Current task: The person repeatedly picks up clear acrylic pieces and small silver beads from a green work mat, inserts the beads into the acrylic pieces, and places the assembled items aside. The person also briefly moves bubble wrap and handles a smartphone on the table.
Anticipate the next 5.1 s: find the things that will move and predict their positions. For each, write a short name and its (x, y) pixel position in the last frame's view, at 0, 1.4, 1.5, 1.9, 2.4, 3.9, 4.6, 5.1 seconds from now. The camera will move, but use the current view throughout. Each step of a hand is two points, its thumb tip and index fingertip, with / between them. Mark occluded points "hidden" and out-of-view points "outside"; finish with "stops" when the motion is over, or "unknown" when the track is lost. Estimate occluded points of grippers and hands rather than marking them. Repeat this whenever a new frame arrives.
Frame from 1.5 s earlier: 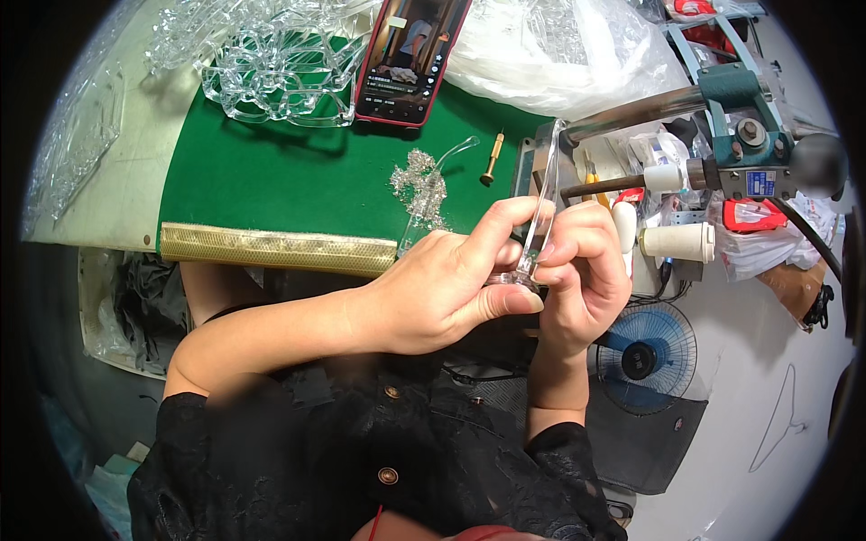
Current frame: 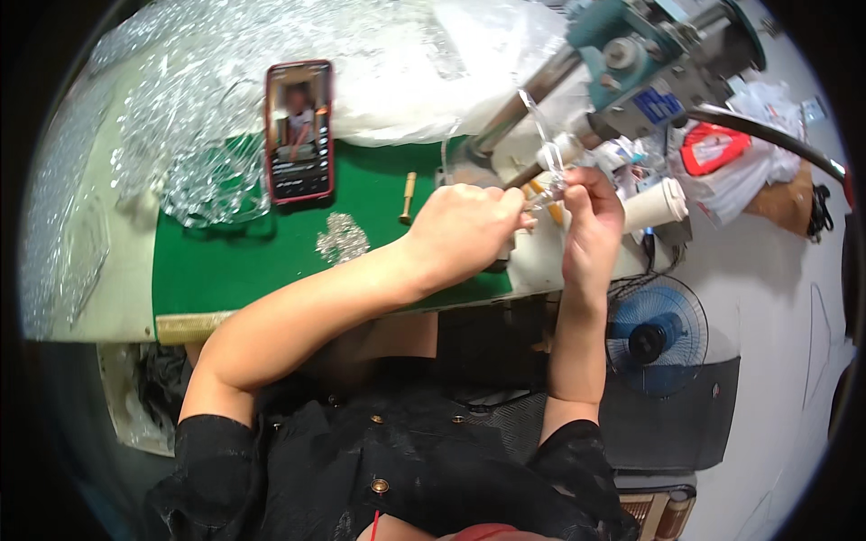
clear eyeglass frame: (544, 192) (217, 312) (103, 362) (84, 340) (93, 259) hidden hidden hidden
clear eyeglass frame: hidden hidden hidden hidden hidden (230, 319) (298, 349) (304, 343)
left hand: (525, 223)/(501, 215) (211, 325)/(231, 305) (91, 365)/(113, 354) (61, 347)/(73, 334) (100, 272)/(99, 282) (245, 341)/(246, 297) (314, 404)/(306, 309) (317, 401)/(303, 298)
right hand: (570, 186)/(565, 181) (549, 228)/(569, 206) (503, 243)/(516, 226) (478, 236)/(480, 225) (469, 245)/(471, 240) (409, 284)/(404, 277) (399, 310)/(392, 288) (411, 303)/(411, 283)

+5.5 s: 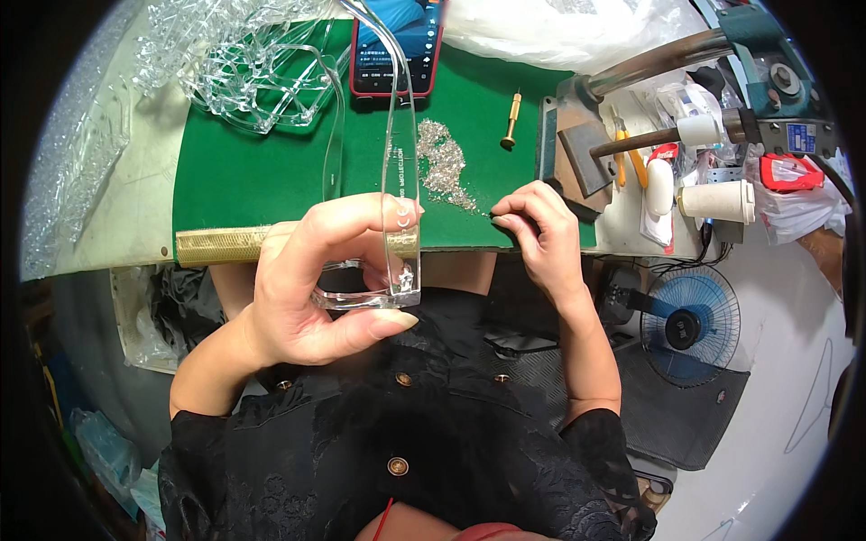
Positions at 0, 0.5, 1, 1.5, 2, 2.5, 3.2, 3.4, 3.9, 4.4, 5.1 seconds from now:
clear eyeglass frame: (395, 268) (397, 264) (427, 264) (529, 250) (529, 245) (531, 247) (527, 244) (527, 245) (530, 245) stops
left hand: (407, 357)/(393, 202) (406, 335)/(395, 201) (434, 317)/(437, 201) (514, 289)/(534, 172) (510, 285)/(531, 175) (514, 290)/(533, 178) (515, 292)/(532, 177) (510, 288)/(527, 176) (518, 289)/(533, 175) (513, 290)/(530, 178) (524, 286)/(537, 171)
right hand: (503, 217)/(506, 210) (491, 216)/(501, 213) (499, 214)/(507, 214) (533, 253)/(550, 230) (526, 249)/(548, 228) (532, 243)/(550, 228) (530, 244)/(545, 227) (524, 242)/(545, 223) (531, 244)/(550, 228) (524, 243)/(548, 226) (532, 243)/(552, 227)

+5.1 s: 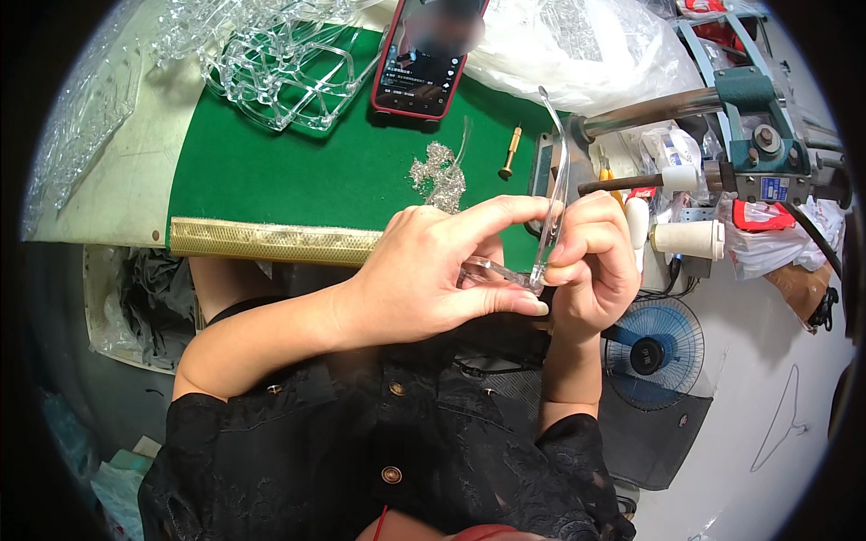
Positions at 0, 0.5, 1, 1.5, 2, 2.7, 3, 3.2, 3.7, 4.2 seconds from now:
clear eyeglass frame: (536, 268) (539, 268) (536, 265) (540, 267) (537, 259) (535, 260) (534, 254) (535, 254) (536, 253) (589, 220)
left hand: (521, 305)/(543, 205) (523, 305)/(548, 212) (518, 301)/(544, 207) (527, 309)/(551, 211) (518, 306)/(546, 206) (518, 301)/(549, 202) (519, 298)/(544, 200) (519, 298)/(544, 199) (524, 294)/(546, 199) (565, 248)/(597, 163)
right hand: (538, 267)/(553, 255) (537, 278)/(554, 253) (532, 279)/(553, 249) (532, 280)/(553, 251) (579, 333)/(557, 238) (555, 341)/(544, 236) (541, 324)/(543, 227) (543, 324)/(548, 228) (539, 313)/(547, 223) (595, 248)/(589, 199)

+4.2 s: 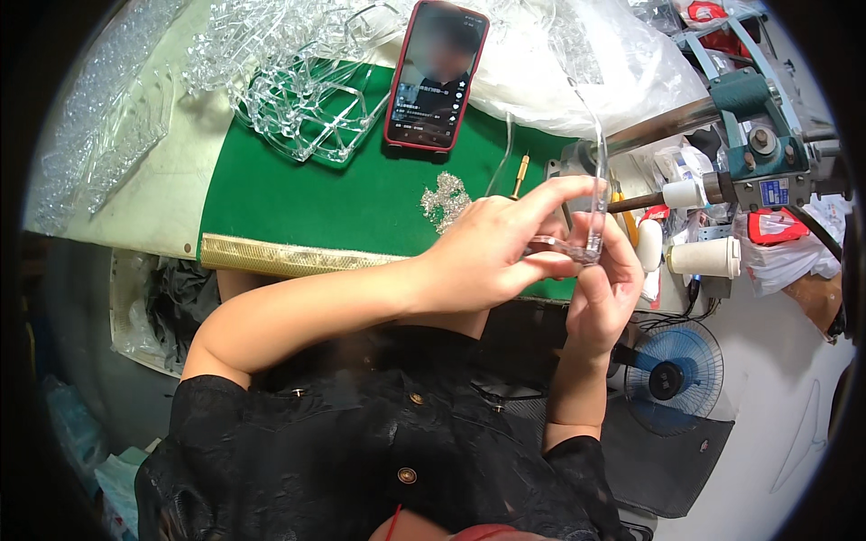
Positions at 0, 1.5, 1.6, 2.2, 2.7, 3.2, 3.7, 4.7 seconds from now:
clear eyeglass frame: (585, 241) (669, 201) (670, 195) (340, 290) (244, 298) (324, 275) (407, 296) (527, 304)
black press lever with red knob: (825, 238) (813, 291) (837, 259) (821, 234) stops
left hand: (563, 269)/(591, 184) (646, 220)/(649, 215) (638, 214)/(642, 210) (277, 265)/(271, 220) (192, 249)/(252, 212) (312, 311)/(324, 175) (428, 359)/(424, 203) (527, 357)/(533, 251)
right hand: (589, 267)/(585, 220) (816, 295)/(807, 290) (824, 272)/(829, 250) (689, 121)/(664, 104) (501, 267)/(503, 259) (489, 264)/(497, 260) (507, 258)/(512, 261) (516, 320)/(539, 290)

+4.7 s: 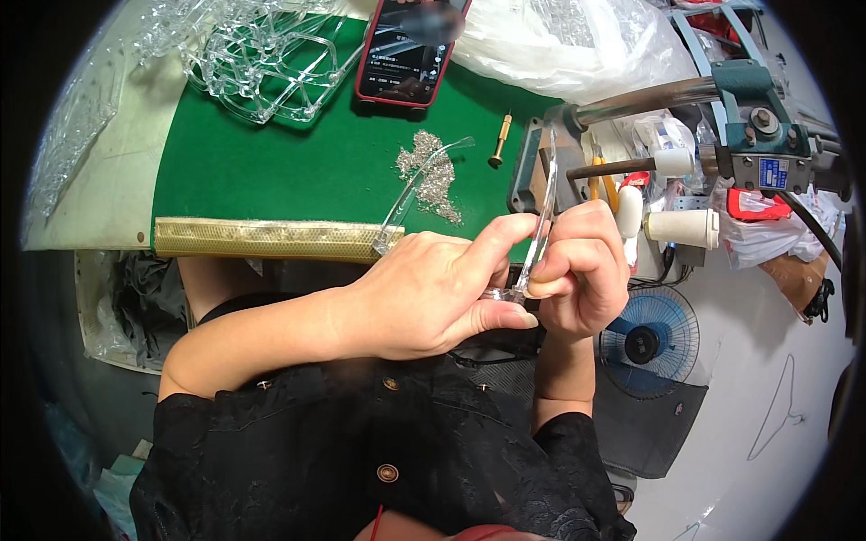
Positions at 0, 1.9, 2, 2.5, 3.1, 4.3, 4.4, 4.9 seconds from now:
clear eyeglass frame: (522, 275) (523, 269) (523, 269) (524, 269) (522, 262) (519, 250) stops
left hand: (523, 332)/(526, 217) (524, 327)/(531, 221) (523, 327)/(531, 221) (528, 324)/(531, 221) (534, 311)/(537, 215) (534, 294)/(536, 201) stops
right hand: (514, 294)/(536, 260) (519, 283)/(540, 255) (519, 283)/(540, 255) (520, 293)/(541, 257) (528, 291)/(547, 240) (516, 335)/(535, 224) (512, 342)/(529, 230) unknown

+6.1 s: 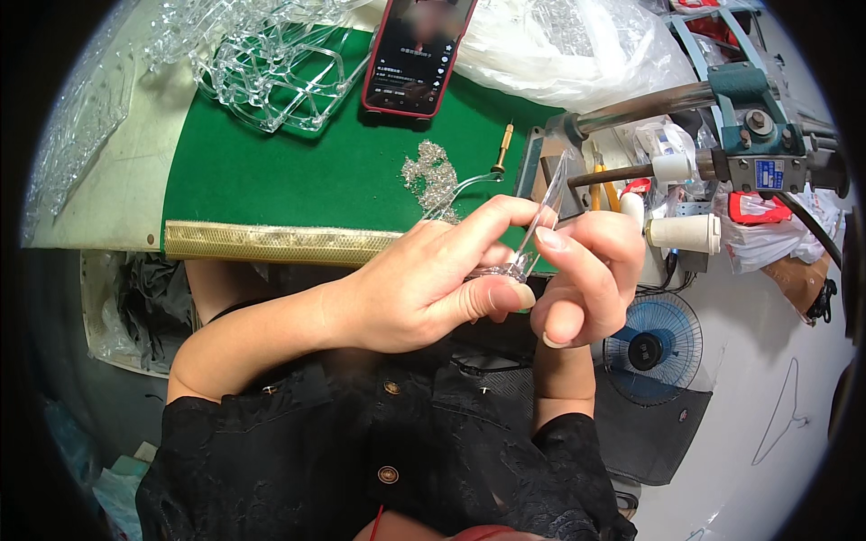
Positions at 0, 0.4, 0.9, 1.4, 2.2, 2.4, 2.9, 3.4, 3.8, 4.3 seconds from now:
clear eyeglass frame: (522, 258) (522, 260) (555, 223) (627, 186) (655, 180) (647, 183) (445, 173) (63, 242) (58, 199) hidden
black press lever with red knob: (816, 230) (816, 230) (816, 230) (816, 230) (823, 242) (787, 290) hidden hidden hidden (807, 224)
left hand: (539, 298)/(540, 213) (533, 293)/(542, 224) (570, 265)/(566, 160) (597, 207)/(582, 192) (632, 198)/(613, 189) (634, 199)/(615, 191) (456, 209)/(459, 193) (38, 257)/(53, 238) (71, 220)/(82, 228) (75, 179)/(96, 115)
right hand: (534, 357)/(533, 236) (550, 359)/(528, 236) (566, 251)/(551, 216) (648, 188)/(645, 183) (831, 295)/(838, 245) (791, 304)/(781, 295) (602, 216)/(629, 207) (575, 206)/(585, 196) (566, 216)/(570, 210) (554, 214)/(553, 207)

